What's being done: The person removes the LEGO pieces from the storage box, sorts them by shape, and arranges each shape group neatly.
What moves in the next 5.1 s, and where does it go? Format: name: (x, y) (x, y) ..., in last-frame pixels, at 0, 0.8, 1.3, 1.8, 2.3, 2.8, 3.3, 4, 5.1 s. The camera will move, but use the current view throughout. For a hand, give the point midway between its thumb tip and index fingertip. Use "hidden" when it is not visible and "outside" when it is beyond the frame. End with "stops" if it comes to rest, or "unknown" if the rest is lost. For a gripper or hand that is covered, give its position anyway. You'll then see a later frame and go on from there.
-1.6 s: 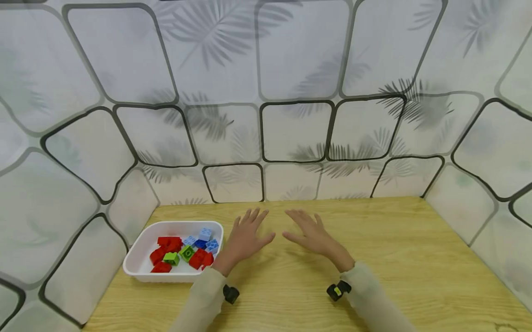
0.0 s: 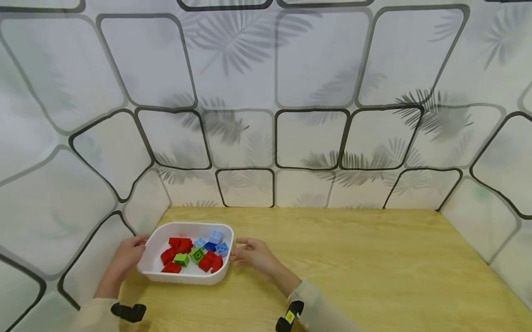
white plastic storage box: (186, 253) (200, 248) (237, 242) (273, 237) (289, 234) stops
light blue square LEGO brick: (216, 237) (229, 233) (262, 226) (292, 222) (306, 219) stops
dark blue square LEGO brick: (210, 247) (224, 242) (257, 236) (289, 231) (304, 227) (304, 227) stops
light blue square LEGO brick: (222, 249) (237, 244) (270, 238) (302, 232) (317, 227) (316, 227) (311, 230) stops
lime green square LEGO brick: (197, 255) (211, 251) (246, 244) (279, 240) (294, 236) stops
left hand: (146, 240) (162, 238) (198, 233) (233, 227) (249, 225) stops
right hand: (234, 245) (248, 241) (283, 233) (315, 228) (329, 226) (329, 227) (329, 227) (318, 212) (305, 223)

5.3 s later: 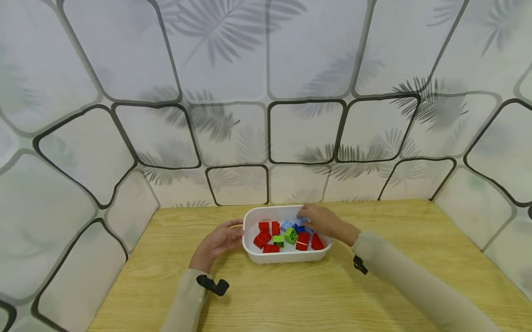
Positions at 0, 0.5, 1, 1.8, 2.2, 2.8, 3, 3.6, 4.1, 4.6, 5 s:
light blue square LEGO brick: (301, 221) (302, 224) (302, 224) (302, 225) (300, 222) (275, 244) (267, 258) (264, 283) (259, 285) stops
right hand: (300, 223) (302, 225) (303, 226) (301, 225) (296, 224) (269, 246) (261, 259) (257, 285) (252, 287) stops

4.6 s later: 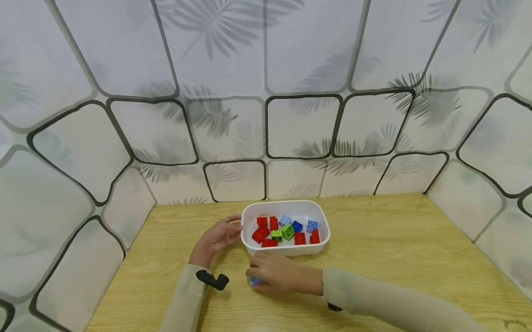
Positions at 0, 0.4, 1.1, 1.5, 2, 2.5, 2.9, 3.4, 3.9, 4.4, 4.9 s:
dark blue square LEGO brick: (297, 226) (297, 226) (297, 226) (297, 226) (297, 226) (297, 227) (297, 227) (298, 227) (297, 222) (288, 226) (272, 250)
right hand: (250, 282) (248, 280) (269, 231) (294, 216) (296, 226) (296, 227) (297, 227) (297, 227) (296, 223) (288, 227) (273, 251)

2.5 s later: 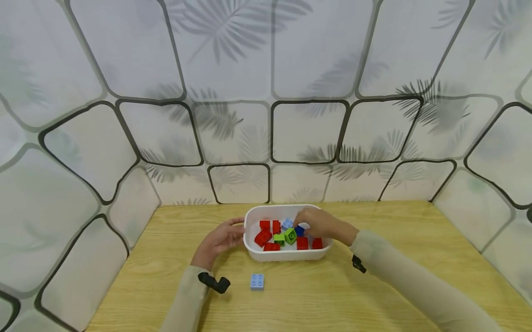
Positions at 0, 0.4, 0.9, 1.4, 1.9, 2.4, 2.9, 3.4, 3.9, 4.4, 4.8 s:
dark blue square LEGO brick: (300, 231) (300, 231) (301, 231) (300, 226) (291, 230) (275, 254) (272, 276) stops
right hand: (299, 231) (300, 231) (300, 231) (300, 227) (291, 231) (275, 255) (270, 277) (269, 281) (271, 281) (271, 281) (270, 277)

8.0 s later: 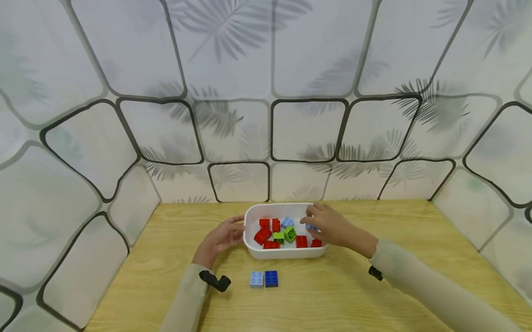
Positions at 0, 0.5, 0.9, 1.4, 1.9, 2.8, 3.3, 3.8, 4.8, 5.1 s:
light blue square LEGO brick: (311, 227) (299, 239) (291, 259) (291, 277) (295, 279) (289, 280) (286, 276) stops
right hand: (304, 227) (295, 239) (287, 261) (287, 279) (295, 281) (294, 283) (290, 282) (290, 282) (296, 235) (291, 234)

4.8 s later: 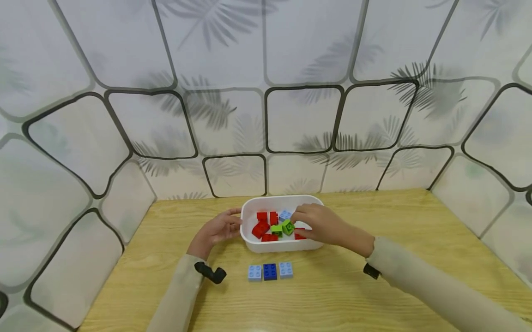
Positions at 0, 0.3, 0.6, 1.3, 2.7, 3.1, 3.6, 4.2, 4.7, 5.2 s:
lime green square LEGO brick: (288, 227) (288, 227) (287, 227) (289, 224) (298, 225) (302, 240) (301, 256) (303, 266) stops
right hand: (294, 228) (288, 227) (284, 224) (284, 225) (298, 229) (302, 244) (302, 261) (307, 269) stops

